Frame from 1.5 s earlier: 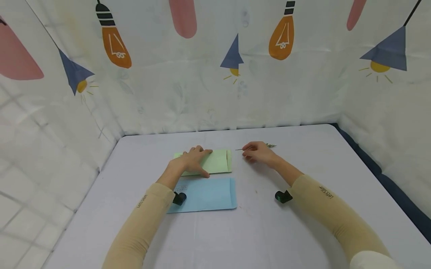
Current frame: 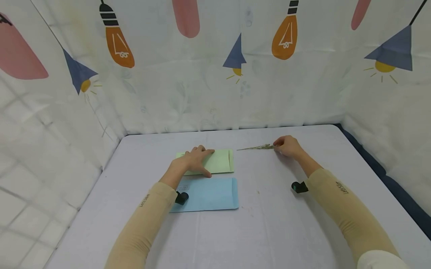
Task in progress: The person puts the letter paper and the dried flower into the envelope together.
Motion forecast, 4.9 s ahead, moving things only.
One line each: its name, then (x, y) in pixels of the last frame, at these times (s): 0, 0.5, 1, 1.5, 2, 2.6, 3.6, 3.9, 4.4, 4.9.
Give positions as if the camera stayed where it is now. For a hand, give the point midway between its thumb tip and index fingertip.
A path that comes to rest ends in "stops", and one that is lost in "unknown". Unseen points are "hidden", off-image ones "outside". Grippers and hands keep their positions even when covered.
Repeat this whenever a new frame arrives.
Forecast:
dried flower sprig: (258, 148) (258, 147) (257, 149) (254, 155) (248, 156) (236, 157) (232, 160) (232, 160) hidden hidden
right hand: (270, 147) (269, 149) (270, 150) (267, 155) (261, 156) (248, 157) (235, 159) (231, 159) (227, 158) (224, 157)

